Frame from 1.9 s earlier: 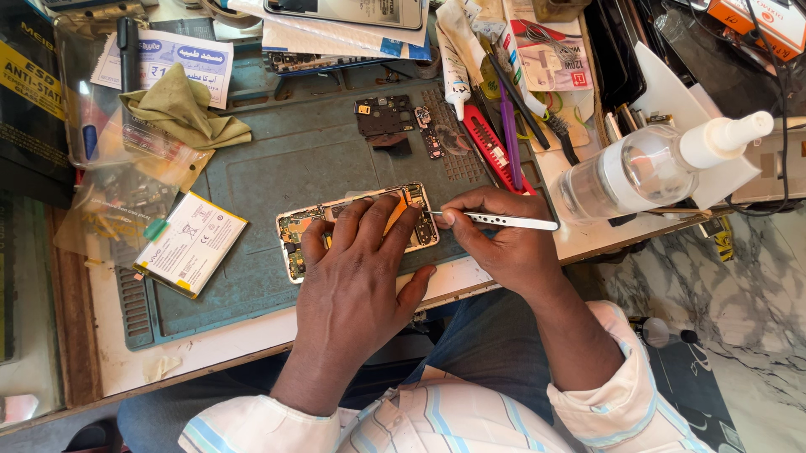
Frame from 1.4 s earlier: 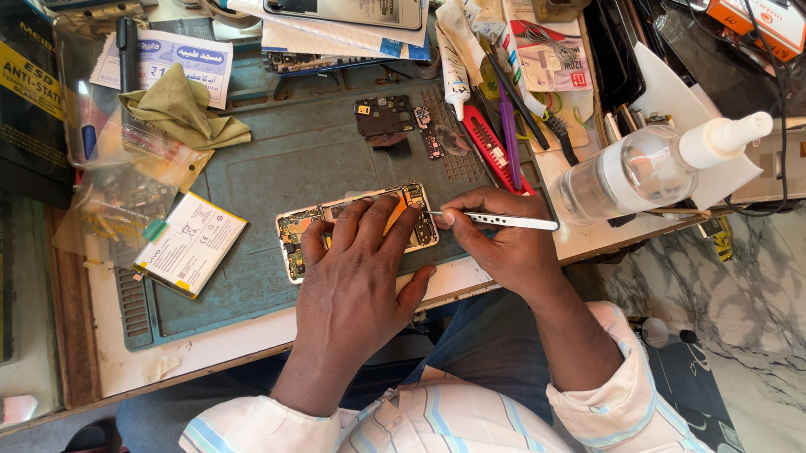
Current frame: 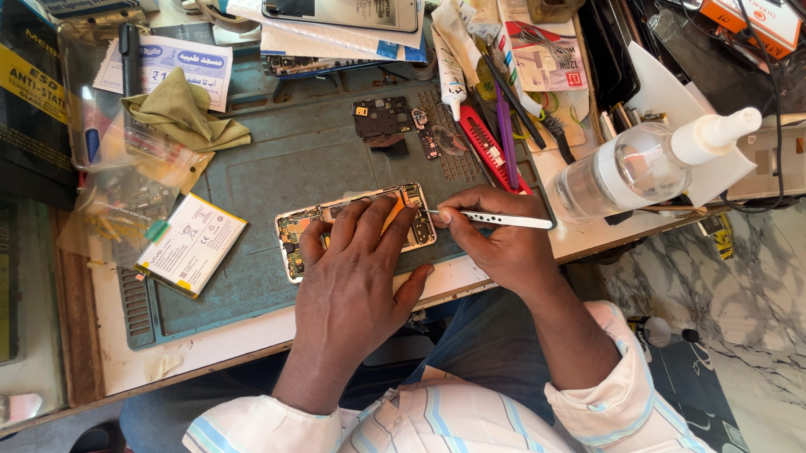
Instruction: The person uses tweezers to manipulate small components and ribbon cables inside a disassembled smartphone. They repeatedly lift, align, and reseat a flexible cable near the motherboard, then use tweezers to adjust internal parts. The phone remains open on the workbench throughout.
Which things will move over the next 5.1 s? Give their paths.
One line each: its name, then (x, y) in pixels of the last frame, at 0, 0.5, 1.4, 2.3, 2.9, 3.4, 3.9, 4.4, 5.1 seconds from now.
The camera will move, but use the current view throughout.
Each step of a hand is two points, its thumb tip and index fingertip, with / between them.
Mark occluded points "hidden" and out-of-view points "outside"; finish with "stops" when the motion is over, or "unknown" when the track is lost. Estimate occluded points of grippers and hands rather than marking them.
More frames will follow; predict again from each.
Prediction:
metal tweezers: (489, 218) (486, 217) (488, 215) (492, 214) (490, 215) (493, 216) (473, 229) (464, 233) (473, 226)

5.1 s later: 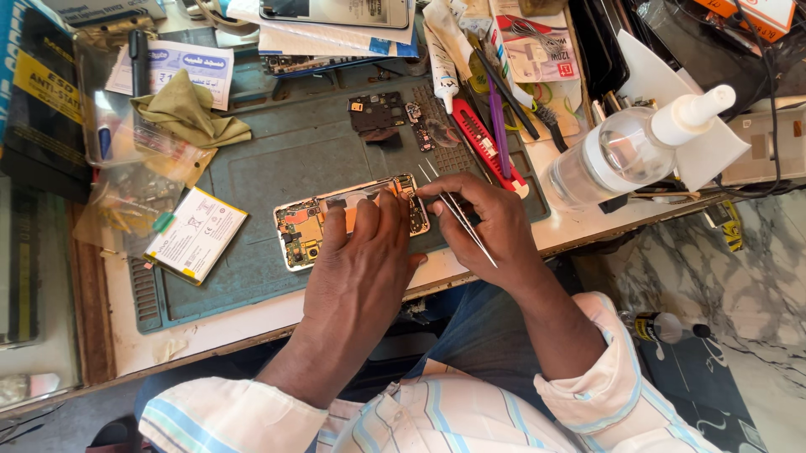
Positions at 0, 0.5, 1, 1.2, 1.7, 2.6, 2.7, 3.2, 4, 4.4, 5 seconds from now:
metal tweezers: (460, 215) (464, 213) (477, 189) (468, 185) (469, 178) (464, 179) stops
left hand: (418, 262)/(392, 208) (394, 250)/(371, 171) (377, 245)/(372, 176) (378, 245)/(376, 180) (383, 243)/(378, 179) (383, 243)/(377, 182) (383, 242)/(377, 184) (382, 241)/(376, 185) (383, 242)/(383, 187) stops
right hand: (437, 206)/(426, 190) (440, 200)/(433, 184) (438, 187)/(430, 167) (429, 189)/(429, 177) (428, 190)/(427, 181) (420, 194)/(422, 184) stops

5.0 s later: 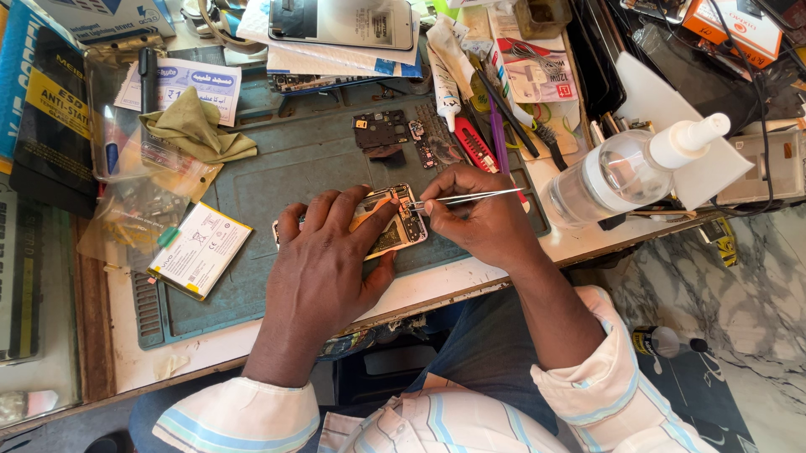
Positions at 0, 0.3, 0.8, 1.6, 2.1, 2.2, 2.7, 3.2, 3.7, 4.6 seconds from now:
metal tweezers: (466, 196) (466, 197) (467, 196) (468, 195) (475, 191) (476, 190) (487, 189) (483, 248) (465, 271) (530, 304)
opened smartphone with orange ribbon cable: (350, 229) (350, 229) (350, 229) (350, 229) (352, 228) (353, 226) (355, 224) (389, 228) (367, 270) (344, 262)
left hand: (387, 257)/(390, 204) (388, 257)/(389, 203) (387, 257)/(391, 204) (387, 259)/(390, 204) (386, 258)/(393, 206) (389, 256)/(395, 206) (390, 255)/(385, 176) (416, 264)/(368, 171) (368, 268)/(365, 245) (323, 244)/(323, 228)
right hand: (424, 209)/(427, 203) (424, 210)/(427, 204) (424, 209)/(428, 203) (425, 209)/(430, 203) (435, 201)/(436, 196) (436, 199)/(437, 194) (453, 182)/(450, 175) (422, 243)/(433, 211) (407, 268)/(413, 234) (546, 321)/(493, 207)

